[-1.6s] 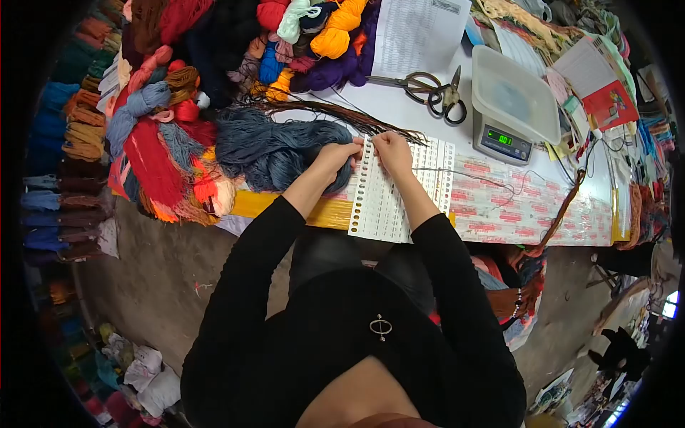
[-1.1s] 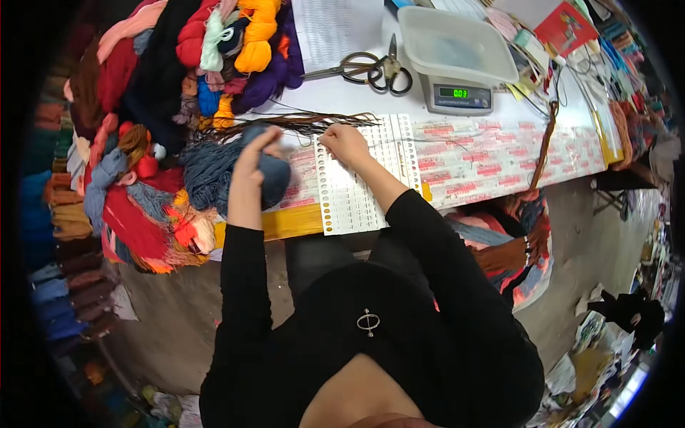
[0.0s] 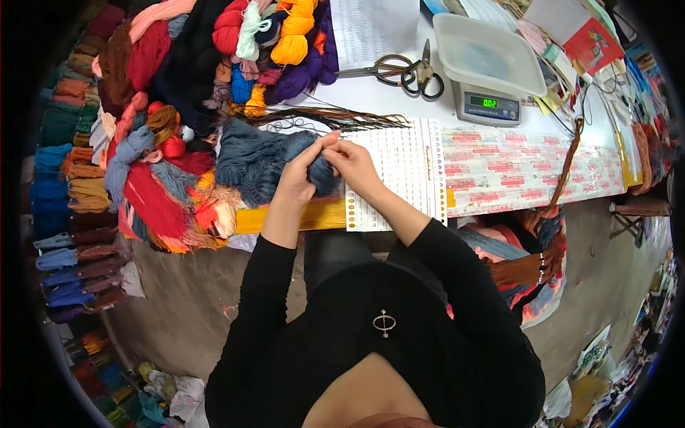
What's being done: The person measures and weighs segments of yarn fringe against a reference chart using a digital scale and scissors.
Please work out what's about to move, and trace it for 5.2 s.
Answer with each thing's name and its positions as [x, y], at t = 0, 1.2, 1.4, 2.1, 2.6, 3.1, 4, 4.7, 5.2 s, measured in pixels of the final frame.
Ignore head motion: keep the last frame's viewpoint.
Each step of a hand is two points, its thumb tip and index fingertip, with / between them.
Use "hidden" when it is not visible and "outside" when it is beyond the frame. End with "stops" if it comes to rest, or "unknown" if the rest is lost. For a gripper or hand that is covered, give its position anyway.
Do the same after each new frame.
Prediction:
blue-gray yarn skein: [273, 160] [238, 167] [268, 163] [276, 158] [277, 153] [270, 151] [268, 156] [275, 161] [273, 166]
left hand: [316, 140]/[334, 137] [221, 153]/[230, 139] [326, 139]/[336, 139] [350, 142]/[351, 141] [355, 133]/[358, 135] [317, 118]/[328, 114] [315, 130]/[327, 129] [246, 123]/[248, 134] [327, 136]/[338, 134]
right hand: [327, 152]/[325, 156] [490, 115]/[486, 112] [369, 133]/[368, 136] [363, 134]/[363, 141] [364, 132]/[364, 137] [360, 135]/[363, 139] [332, 145]/[330, 146] [501, 124]/[495, 125] [379, 133]/[377, 132]

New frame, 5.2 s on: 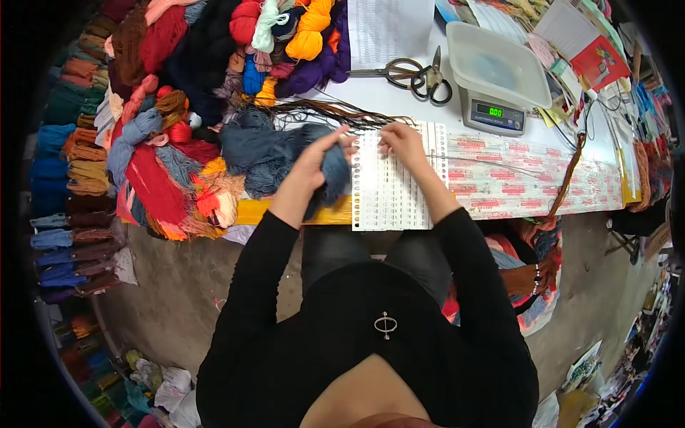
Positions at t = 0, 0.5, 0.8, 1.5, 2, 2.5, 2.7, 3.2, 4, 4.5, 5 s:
blue-gray yarn skein: [280, 157] [286, 148] [285, 151] [266, 144] [286, 148] [289, 147] [283, 149] [273, 152] [290, 147] [291, 150] [276, 141]
left hand: [337, 131]/[347, 131] [369, 135]/[372, 137] [335, 115]/[340, 113] [234, 89]/[239, 88] [341, 126]/[359, 128] [332, 118]/[343, 121] [304, 118]/[309, 125] [317, 122]/[329, 118] [362, 125]/[364, 131] [350, 122]/[351, 126] [297, 112]/[307, 111]
right hand: [388, 133]/[385, 132] [376, 132]/[377, 137] [375, 135]/[376, 140] [377, 133]/[375, 141] [353, 141]/[350, 145] [370, 143]/[363, 149] [445, 128]/[436, 127] [435, 125]/[436, 123] [383, 135]/[384, 140] [383, 134]/[383, 140] [370, 135]/[367, 137]

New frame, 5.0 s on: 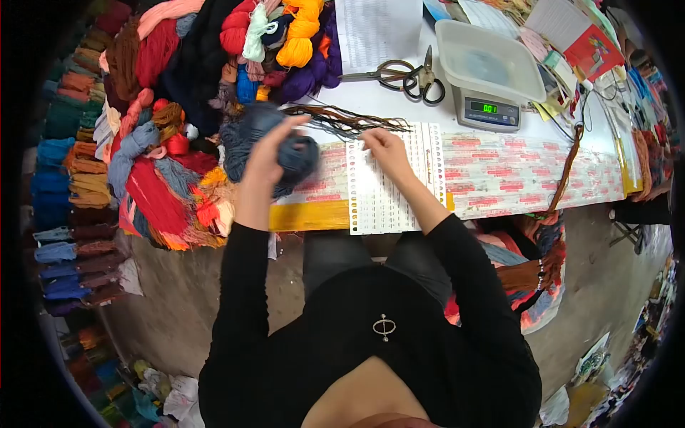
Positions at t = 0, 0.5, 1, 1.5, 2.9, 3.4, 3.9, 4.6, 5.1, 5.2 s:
blue-gray yarn skein: [270, 150] [281, 156] [282, 155] [281, 160] [291, 153] [291, 151] [286, 153] [287, 156] [252, 149] [242, 147]
left hand: [289, 120]/[299, 118] [326, 128]/[341, 132] [329, 128]/[341, 131] [245, 125]/[242, 137] [375, 141]/[377, 147] [377, 139]/[377, 149] [359, 125]/[356, 137] [327, 116]/[330, 118] [197, 91]/[208, 86] [161, 111]/[174, 88]
right hand: [363, 139]/[360, 141] [357, 145]/[352, 150] [355, 148]/[353, 151] [522, 131]/[518, 129] [385, 133]/[386, 138] [387, 131]/[386, 137] [383, 137]/[386, 142] [372, 146]/[385, 127] [385, 137]/[396, 122] [406, 127]/[412, 117]

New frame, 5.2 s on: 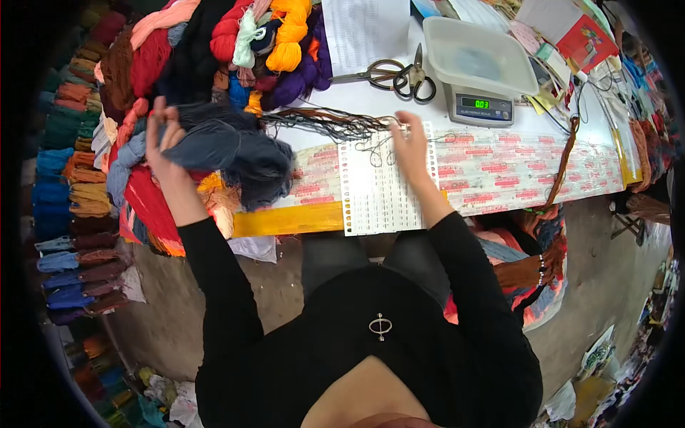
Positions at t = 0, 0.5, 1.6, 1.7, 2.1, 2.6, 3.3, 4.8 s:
blue-gray yarn skein: [233, 153] [247, 173] [272, 168] [274, 167] [280, 167] [278, 164] [247, 165] [293, 155]
left hand: [154, 121]/[166, 98] [223, 151]/[227, 145] [312, 154]/[320, 151] [315, 157]/[323, 151] [295, 149]/[302, 143] [250, 134]/[257, 130] [180, 140]/[193, 120] [373, 147]/[375, 147]
right hand: [395, 126]/[401, 116] [461, 129]/[462, 131] [416, 74]/[399, 47] [435, 74]/[422, 44] [607, 96]/[605, 75] [511, 166]/[509, 166] [622, 166]/[613, 171] [382, 135]/[381, 139]

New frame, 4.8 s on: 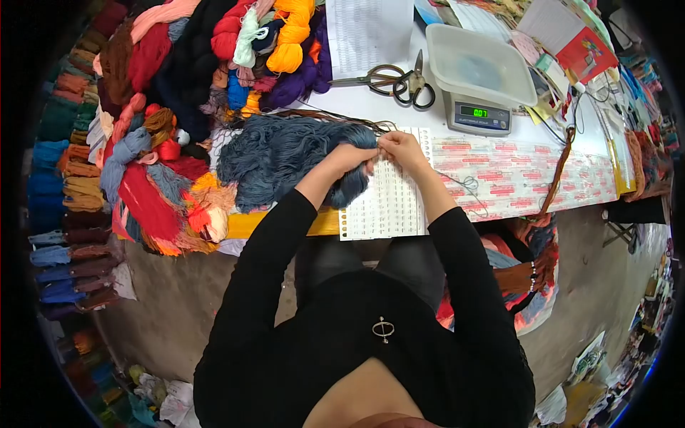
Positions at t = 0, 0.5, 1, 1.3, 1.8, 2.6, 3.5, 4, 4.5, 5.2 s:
blue-gray yarn skein: [291, 157] [252, 152] [269, 147] [224, 147] [284, 165] [262, 160] [277, 171] [267, 173] [263, 163] [291, 159]
left hand: [371, 152]/[373, 153] [229, 94]/[231, 98] [332, 123]/[324, 122] [147, 130]/[151, 113] [354, 158]/[365, 146] [251, 109]/[250, 102] [330, 141]/[351, 140] [286, 131]/[300, 143] [313, 124]/[326, 121] [384, 141]/[386, 143]
right hand: [381, 141]/[379, 144] [374, 150]/[381, 147] [367, 155]/[380, 144] [368, 153]/[380, 142] [370, 151]/[381, 142] [371, 153]/[381, 144] [355, 159]/[351, 163] [455, 139]/[448, 135] [457, 129]/[455, 123] [391, 140]/[390, 143]

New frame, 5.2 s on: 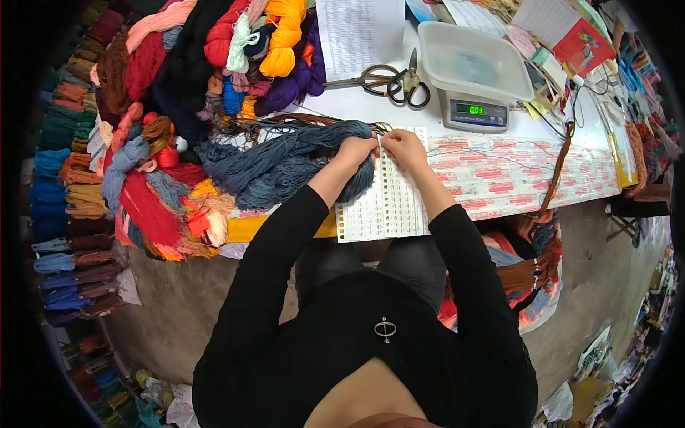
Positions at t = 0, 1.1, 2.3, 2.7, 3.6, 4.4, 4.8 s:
blue-gray yarn skein: [287, 163] [258, 159] [279, 164] [280, 161] [257, 159] [290, 158] [267, 159]
left hand: [379, 142]/[381, 144] [235, 104]/[241, 105] [326, 127]/[342, 130] [326, 121]/[344, 125] [240, 106]/[258, 93] [389, 145]/[386, 148] [356, 110]/[364, 113]
right hand: [386, 140]/[385, 143] [387, 137]/[384, 143] [377, 145]/[370, 144] [379, 158]/[377, 149] [571, 157]/[564, 149] [395, 142]/[395, 148] [391, 143]/[392, 147]

